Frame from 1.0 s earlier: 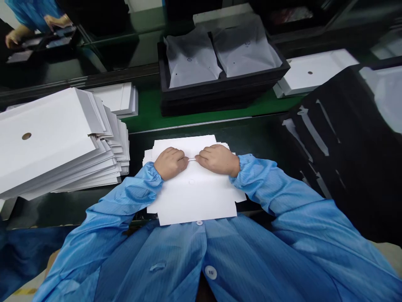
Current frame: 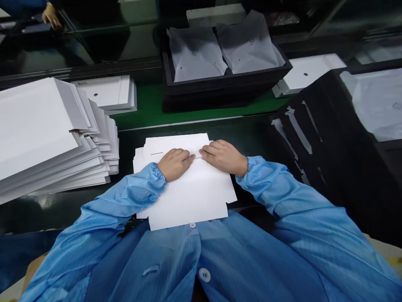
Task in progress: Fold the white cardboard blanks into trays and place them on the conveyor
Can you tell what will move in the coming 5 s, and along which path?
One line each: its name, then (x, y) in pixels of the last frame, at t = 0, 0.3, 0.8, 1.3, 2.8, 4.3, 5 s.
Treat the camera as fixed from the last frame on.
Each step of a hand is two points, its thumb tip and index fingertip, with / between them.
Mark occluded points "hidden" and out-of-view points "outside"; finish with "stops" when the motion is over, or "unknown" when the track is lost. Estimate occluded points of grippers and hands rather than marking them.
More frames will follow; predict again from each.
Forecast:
left hand: (193, 160)/(194, 157) (193, 161)/(194, 158) (193, 160)/(192, 161) (193, 160)/(192, 160) (159, 167)/(161, 159) (158, 169)/(159, 165) (156, 170)/(160, 169)
right hand: (205, 157)/(200, 153) (203, 155)/(203, 155) (203, 157)/(205, 159) (210, 156)/(211, 158) (171, 170)/(170, 158) (167, 170)/(169, 163) (168, 169)/(172, 169)

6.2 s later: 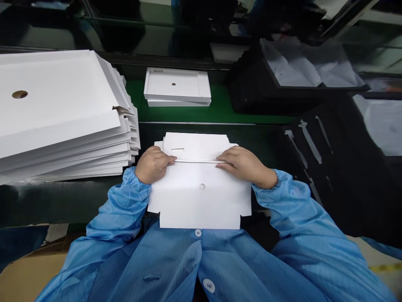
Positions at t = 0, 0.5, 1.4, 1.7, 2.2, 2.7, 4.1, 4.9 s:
white cardboard tray blank: (202, 190) (205, 182) (198, 184) (196, 184) (194, 192) (196, 198) stops
left hand: (170, 159)/(176, 160) (169, 154)/(169, 144) (181, 148)/(181, 133) (176, 151)/(177, 136) (173, 153)/(181, 147) (188, 171)/(180, 166) (183, 152)/(184, 143) (184, 152)/(183, 146)
right hand: (218, 165)/(215, 160) (236, 158)/(233, 160) (227, 155)/(224, 151) (211, 146)/(209, 135) (212, 153)/(212, 151) (199, 170)/(200, 158) (195, 152)/(194, 146) (194, 153)/(193, 147)

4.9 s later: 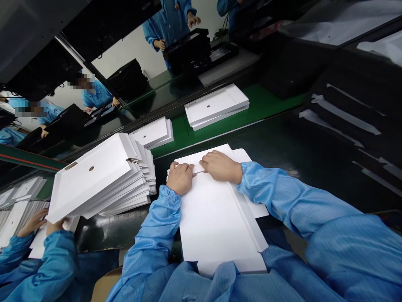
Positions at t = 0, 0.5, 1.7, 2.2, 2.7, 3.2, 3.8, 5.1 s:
white cardboard tray blank: (215, 215) (215, 215) (216, 217) (216, 218) (216, 217) (216, 217) (214, 212) (213, 185)
left hand: (194, 172)/(193, 166) (193, 173)/(192, 165) (194, 175)/(193, 166) (199, 175)/(195, 167) (197, 174)/(195, 164) (197, 175)/(195, 170) (193, 171)/(193, 168) (188, 184)/(178, 164)
right hand: (203, 170)/(202, 165) (204, 170)/(198, 164) (204, 169)/(199, 165) (201, 175)/(199, 167) (201, 172)/(198, 164) (205, 169)/(206, 169) (213, 167)/(211, 163) (243, 153)/(241, 157)

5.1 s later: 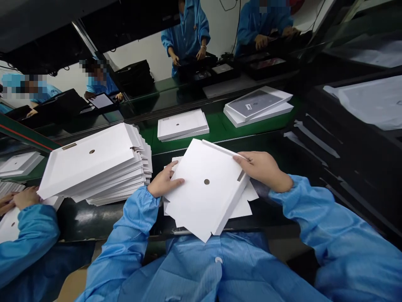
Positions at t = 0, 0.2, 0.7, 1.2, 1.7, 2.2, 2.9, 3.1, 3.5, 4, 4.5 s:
white cardboard tray blank: (207, 184) (203, 194) (199, 194) (199, 197) (204, 202) (204, 201) (204, 201) (203, 201) (203, 202) (204, 203) (207, 207)
left hand: (183, 180)/(176, 161) (181, 181)/(183, 167) (181, 177)/(184, 169) (181, 179)/(185, 178) (192, 193)/(193, 191) (200, 194)/(198, 185) (192, 183)/(198, 178) (196, 180)/(200, 177) (201, 181)/(199, 171) (201, 181)/(202, 178) (198, 185)/(203, 178)
right hand: (237, 157)/(235, 161) (239, 180)/(248, 187) (222, 168)/(221, 164) (224, 170)/(222, 167) (227, 179)/(226, 180) (215, 185)/(209, 183) (212, 178)/(208, 177) (212, 178)/(206, 173) (211, 176)/(206, 171) (216, 178)/(216, 175) (222, 183)/(213, 173)

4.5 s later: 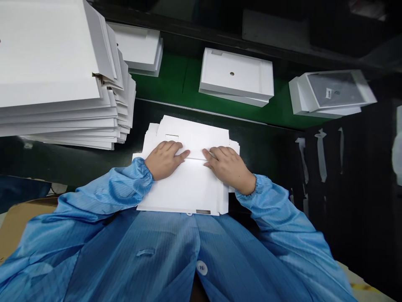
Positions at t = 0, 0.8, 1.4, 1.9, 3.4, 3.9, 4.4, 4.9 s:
white cardboard tray blank: (183, 184) (183, 183) (179, 184) (179, 187) (175, 185) (174, 186) (176, 187) (176, 189)
left hand: (181, 159)/(189, 153) (184, 158)/(188, 154) (168, 159)/(173, 150) (170, 160)/(174, 153) (158, 157)/(161, 154) (147, 161)/(150, 154) (148, 163)/(152, 155) (149, 164)/(152, 157)
right hand: (207, 165)/(203, 151) (208, 160)/(204, 159) (188, 168)/(187, 154) (177, 161)/(177, 154) (210, 161)/(210, 158) (214, 165)/(208, 159) (210, 165)/(209, 161) (213, 170)/(210, 169)

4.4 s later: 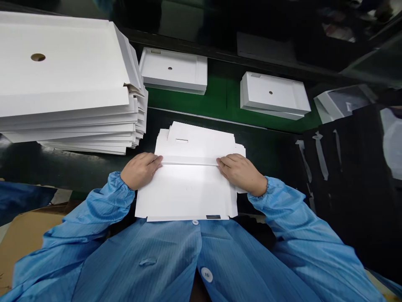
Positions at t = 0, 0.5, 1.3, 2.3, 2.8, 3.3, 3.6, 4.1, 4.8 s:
white cardboard tray blank: (187, 189) (188, 191) (190, 191) (206, 159) (189, 167) (192, 169) (193, 175) (193, 175) (193, 181)
left hand: (160, 165)/(163, 159) (160, 167)/(163, 161) (161, 160)/(160, 159) (187, 119)/(184, 97) (190, 119)/(183, 108) (181, 133)/(178, 113) (180, 138)/(181, 122) (173, 136)/(172, 131) (171, 144)/(174, 138)
right hand: (219, 166)/(218, 163) (223, 171)/(219, 171) (229, 172)/(229, 173) (237, 175)/(231, 165) (225, 138)/(229, 126) (215, 138)/(216, 128) (217, 143)/(220, 135) (219, 139)/(218, 133) (215, 147)/(215, 140)

